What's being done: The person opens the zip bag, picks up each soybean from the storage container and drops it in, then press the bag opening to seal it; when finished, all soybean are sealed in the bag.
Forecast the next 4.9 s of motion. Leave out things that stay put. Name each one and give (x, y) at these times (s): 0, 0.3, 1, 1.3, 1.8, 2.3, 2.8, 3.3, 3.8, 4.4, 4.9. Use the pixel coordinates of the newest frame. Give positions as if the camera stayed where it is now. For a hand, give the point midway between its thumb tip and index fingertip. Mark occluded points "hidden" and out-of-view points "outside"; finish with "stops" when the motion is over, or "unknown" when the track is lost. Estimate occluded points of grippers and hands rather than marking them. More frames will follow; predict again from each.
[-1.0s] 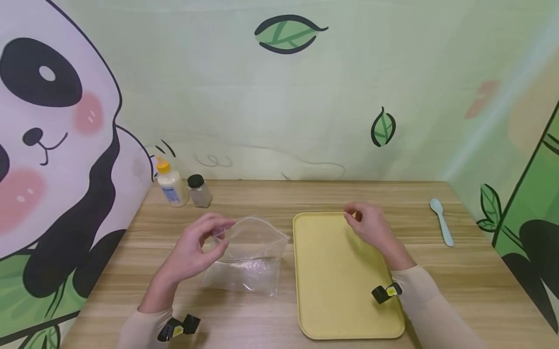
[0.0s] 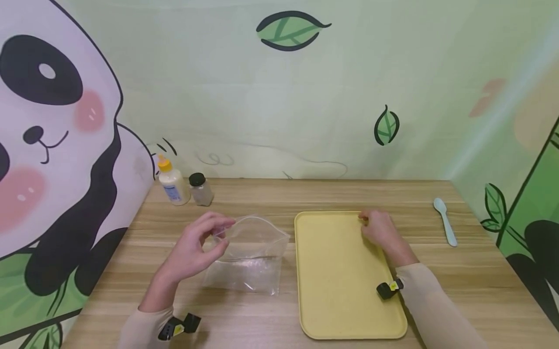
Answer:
small tan soybean: hidden hidden (362, 224) (362, 223) (355, 216) (345, 212) (330, 211) (311, 215) (294, 221) (282, 225) (275, 227)
right hand: (353, 217) (354, 220) (353, 220) (353, 218) (346, 213) (336, 210) (322, 211) (306, 214) (290, 219) (280, 223) (275, 226)

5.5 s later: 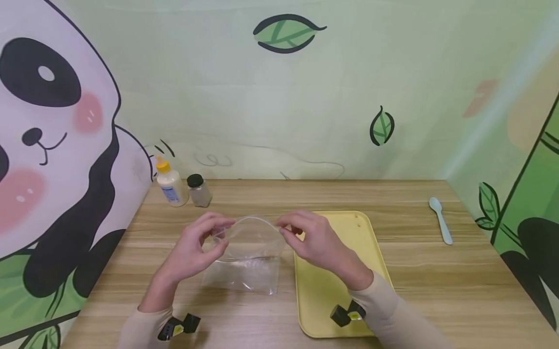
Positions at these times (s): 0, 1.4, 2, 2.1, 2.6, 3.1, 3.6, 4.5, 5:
right hand: (276, 224) (316, 211) (330, 209) (333, 209) (339, 211) (349, 217) stops

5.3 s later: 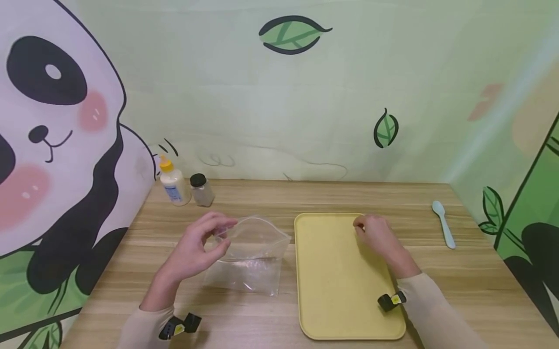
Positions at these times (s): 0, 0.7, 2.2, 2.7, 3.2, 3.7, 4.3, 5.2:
small tan soybean: (355, 225) (338, 227) (313, 232) (297, 231) (279, 230) (268, 229) hidden hidden
right hand: (347, 222) (331, 225) (309, 230) (294, 229) (277, 228) (267, 227) (280, 224) (322, 208)

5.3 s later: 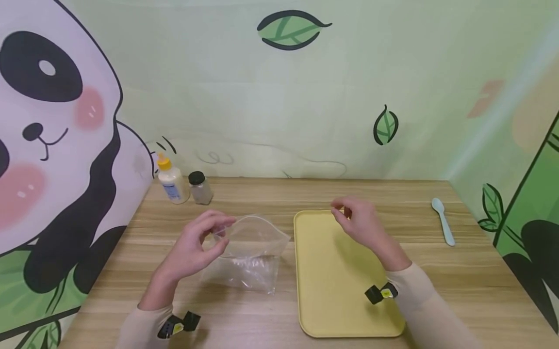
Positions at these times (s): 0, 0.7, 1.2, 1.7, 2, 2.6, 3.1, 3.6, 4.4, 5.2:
small tan soybean: hidden hidden hidden hidden hidden hidden (356, 215) (354, 215) (352, 215) (343, 214)
right hand: (325, 206) (339, 209) (344, 208) (348, 212) (349, 213) (352, 218) (353, 218) (349, 218) (345, 217) (336, 213)

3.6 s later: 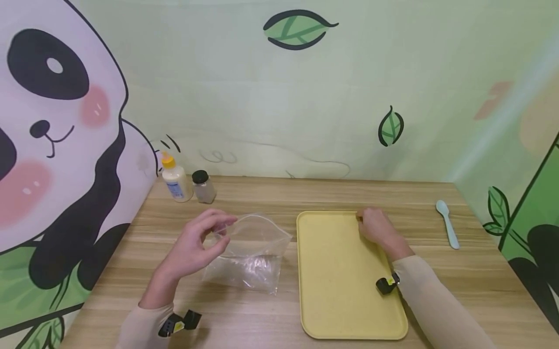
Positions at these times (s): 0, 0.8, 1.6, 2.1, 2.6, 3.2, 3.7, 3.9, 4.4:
small tan soybean: (357, 216) (356, 217) (347, 215) (340, 215) (334, 213) (319, 213) (301, 213) (293, 215) (277, 221)
right hand: (352, 219) (349, 218) (339, 214) (334, 214) (328, 212) (314, 212) (298, 213) (290, 214) (275, 219)

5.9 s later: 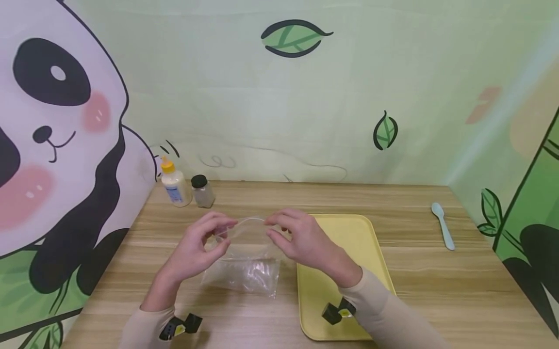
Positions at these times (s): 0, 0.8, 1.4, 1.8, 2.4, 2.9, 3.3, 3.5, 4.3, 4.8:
clear plastic zip bag: (246, 257) (246, 256) (246, 255) (250, 258) (255, 262) (257, 262) (260, 260) (261, 258) (261, 247) (264, 252)
left hand: (234, 228) (231, 227) (231, 226) (230, 226) (225, 223) (224, 225) (227, 223) (229, 221) (249, 197) (290, 207)
right hand: (264, 225) (273, 231) (276, 233) (278, 233) (284, 224) (286, 223) (292, 221) (294, 219) (296, 212) (295, 211)

